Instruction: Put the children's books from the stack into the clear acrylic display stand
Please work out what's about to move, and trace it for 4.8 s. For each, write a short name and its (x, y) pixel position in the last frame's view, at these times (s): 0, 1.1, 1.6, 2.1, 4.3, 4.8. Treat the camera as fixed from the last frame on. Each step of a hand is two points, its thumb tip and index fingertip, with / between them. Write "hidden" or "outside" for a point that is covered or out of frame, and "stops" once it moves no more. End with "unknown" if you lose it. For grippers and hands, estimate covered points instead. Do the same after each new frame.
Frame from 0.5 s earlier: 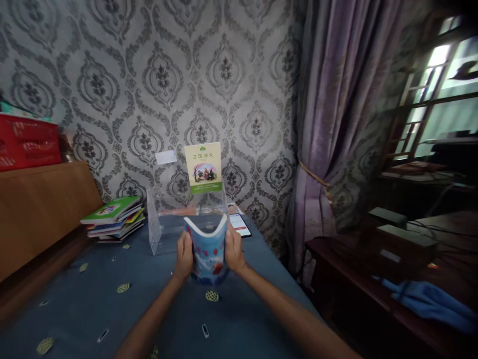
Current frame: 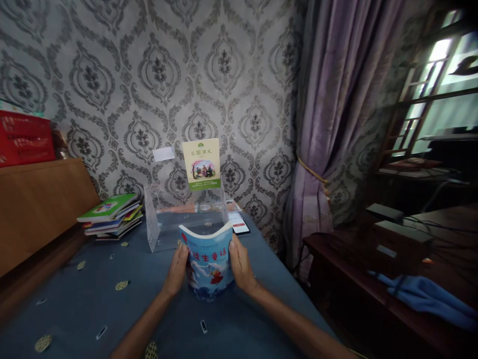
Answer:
blue fairy tale book: (208, 265) (196, 134) (199, 150) (200, 155) (200, 161) (201, 163)
left hand: (188, 243)/(195, 241) (191, 145)/(179, 129) (194, 159)/(184, 142) (194, 163)/(185, 151) unknown
right hand: (230, 241)/(218, 237) (217, 134)/(215, 134) (219, 149)/(217, 150) (218, 153)/(218, 156) (218, 155)/(215, 157) (219, 159)/(215, 161)

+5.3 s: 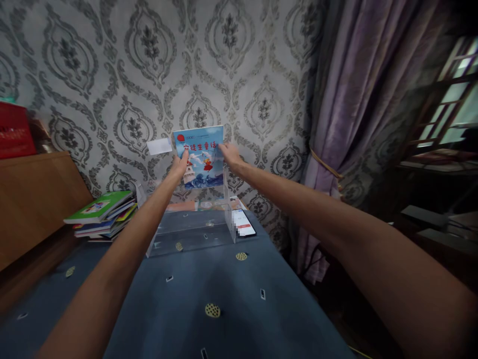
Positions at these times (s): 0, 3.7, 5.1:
left hand: (188, 147)/(185, 151) (171, 180)/(170, 176) (107, 216)/(102, 209)
right hand: (219, 144)/(216, 149) (228, 177)/(224, 173) (186, 294)/(181, 298)

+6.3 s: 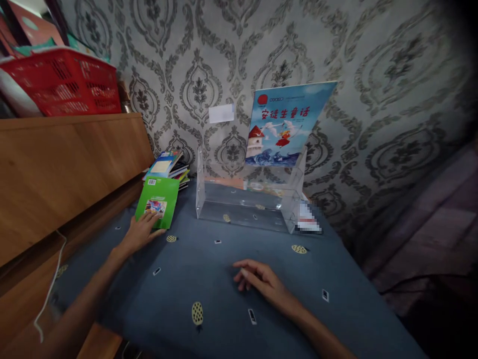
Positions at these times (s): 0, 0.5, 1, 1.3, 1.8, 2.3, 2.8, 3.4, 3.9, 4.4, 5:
bright green book: (157, 202) (157, 204) (158, 224) (160, 224) (158, 230) (165, 252) (171, 269) (215, 281) (262, 292) (282, 294) (283, 292)
left hand: (161, 227)/(162, 214) (148, 200)/(141, 195) (151, 213)/(147, 209) (168, 206)/(166, 202) (173, 207)/(171, 203) (173, 223)/(173, 217) (168, 233)/(172, 226) (201, 238)/(203, 233) (235, 241)/(236, 237) (242, 239)/(249, 232) (242, 240)/(247, 235)
right hand: (241, 268)/(232, 267) (241, 268)/(232, 268) (240, 270)/(231, 268) (240, 271)/(232, 269) (241, 271)/(232, 269) (250, 260)/(241, 258) (273, 244)/(270, 243) (276, 241)/(272, 238) (288, 239)/(281, 235) (293, 248)/(284, 240) (294, 252)/(285, 246)

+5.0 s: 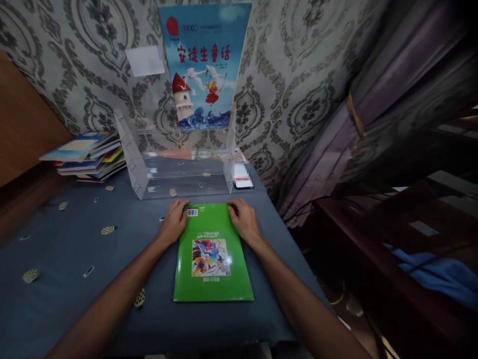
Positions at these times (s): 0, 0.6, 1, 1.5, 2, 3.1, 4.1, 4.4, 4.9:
left hand: (186, 210)/(191, 203) (187, 211)/(196, 206) (190, 215)/(200, 211) (189, 215)/(201, 209) (194, 216)/(206, 213) (217, 211)/(225, 205) (220, 212)/(226, 205) (220, 212)/(226, 205) (220, 212)/(222, 207)
right hand: (231, 208)/(225, 204) (233, 208)/(226, 203) (233, 205)/(228, 199) (233, 208)/(223, 197) (233, 205)/(226, 197) (228, 209)/(221, 201) (226, 213)/(220, 201) (226, 219)/(222, 206) (232, 219)/(228, 214)

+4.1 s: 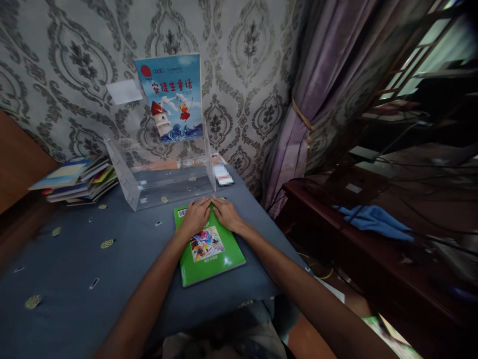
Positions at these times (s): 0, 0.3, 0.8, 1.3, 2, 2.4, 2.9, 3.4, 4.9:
left hand: (209, 208)/(213, 201) (209, 208)/(213, 202) (208, 208)/(210, 204) (206, 204)/(208, 205) (207, 200)/(207, 201) stops
right hand: (214, 209)/(208, 200) (214, 213)/(210, 204) (220, 212)/(216, 209) (217, 203)/(218, 210) (220, 206)/(216, 210) (221, 202)/(213, 200) (217, 201)/(209, 203) (217, 201)/(208, 193) (222, 197)/(211, 194)

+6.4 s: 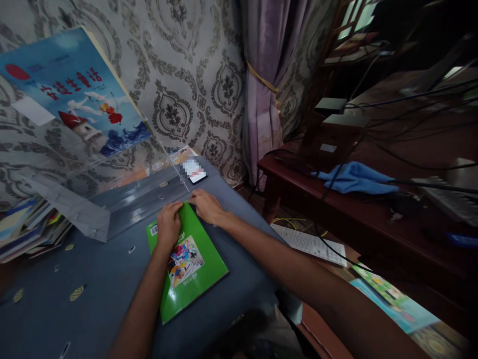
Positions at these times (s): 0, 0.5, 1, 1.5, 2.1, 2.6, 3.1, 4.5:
bright green book: (184, 256) (187, 254) (187, 251) (187, 254) (187, 253) (184, 253) (181, 255) (170, 261)
left hand: (176, 213)/(186, 205) (178, 214)/(188, 204) (155, 232)/(157, 225) (186, 212)/(190, 202) (185, 212)/(191, 202) (188, 214)/(192, 205) (193, 223)/(195, 213) (196, 292)/(197, 278)
right hand: (196, 204)/(186, 207) (195, 205)/(183, 206) (196, 206)/(184, 209) (196, 205)/(186, 207) (196, 211)/(185, 212) (209, 232)/(194, 230) (224, 267)/(203, 258) (211, 288)/(198, 278)

